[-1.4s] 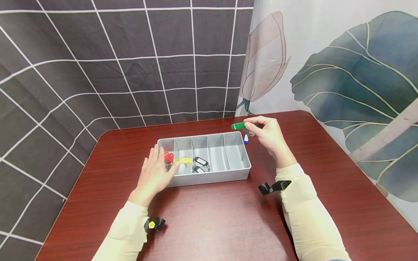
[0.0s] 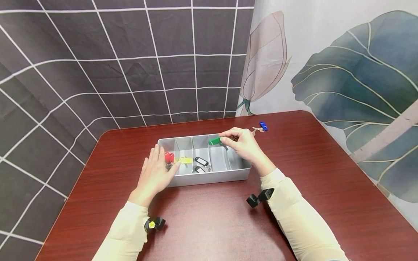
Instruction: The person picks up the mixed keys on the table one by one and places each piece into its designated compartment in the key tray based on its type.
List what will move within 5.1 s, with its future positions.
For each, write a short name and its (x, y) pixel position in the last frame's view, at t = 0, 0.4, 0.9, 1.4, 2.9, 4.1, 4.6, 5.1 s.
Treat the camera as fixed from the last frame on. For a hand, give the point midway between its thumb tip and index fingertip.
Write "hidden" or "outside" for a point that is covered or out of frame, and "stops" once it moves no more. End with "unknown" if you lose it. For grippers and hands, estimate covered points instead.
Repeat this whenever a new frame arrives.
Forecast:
key with green tag: (216, 141) (216, 142) (217, 144) (217, 144) (217, 152) stops
right hand: (223, 138) (222, 139) (225, 141) (225, 142) (227, 139) (253, 124) (256, 126) (256, 131)

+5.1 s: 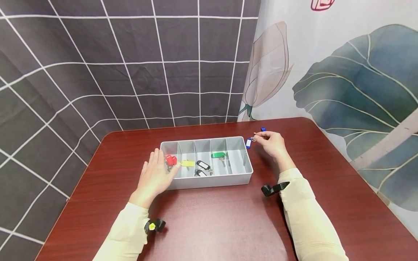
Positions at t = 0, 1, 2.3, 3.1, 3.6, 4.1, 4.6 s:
key with blue tag: (249, 144) (250, 141) (255, 150) (257, 150) stops
right hand: (258, 136) (253, 142) (259, 152) (264, 153) (265, 155) (266, 155) (266, 151)

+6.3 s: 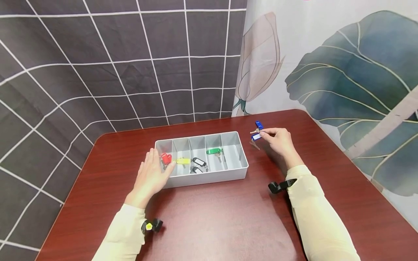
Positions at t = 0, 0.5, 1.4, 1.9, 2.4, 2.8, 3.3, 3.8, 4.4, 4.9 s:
key with blue tag: (256, 137) (254, 133) (245, 128) (242, 132) (243, 133) (242, 135) (240, 136) (239, 139) (236, 141) (232, 153)
right hand: (264, 132) (263, 128) (254, 124) (250, 128) (251, 129) (250, 130) (248, 132) (246, 135) (243, 137) (242, 137)

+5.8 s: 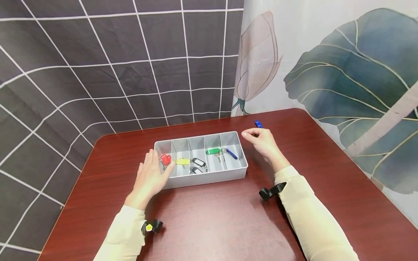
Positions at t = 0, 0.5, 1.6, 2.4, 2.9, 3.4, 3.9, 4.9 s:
key with blue tag: (259, 125) (259, 125) (259, 125) (257, 125) (256, 125) (255, 126) (254, 133) (255, 145)
right hand: (245, 133) (256, 129) (267, 125) (263, 127) (263, 127) (262, 129) (261, 135) (262, 146)

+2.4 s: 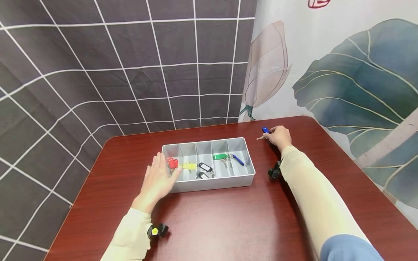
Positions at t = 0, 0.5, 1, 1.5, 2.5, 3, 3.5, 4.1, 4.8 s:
key with blue tag: (266, 131) (265, 131) (264, 132) (262, 139) (263, 151) (264, 152) (263, 152) (266, 150) (266, 149)
right hand: (270, 133) (270, 133) (270, 135) (269, 141) (270, 152) (274, 149) (272, 153) (274, 153) (274, 150)

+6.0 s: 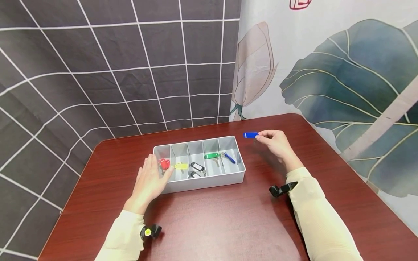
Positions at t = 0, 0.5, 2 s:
key with blue tag: (251, 136) (245, 133) (229, 147)
right hand: (260, 136) (255, 134) (237, 147)

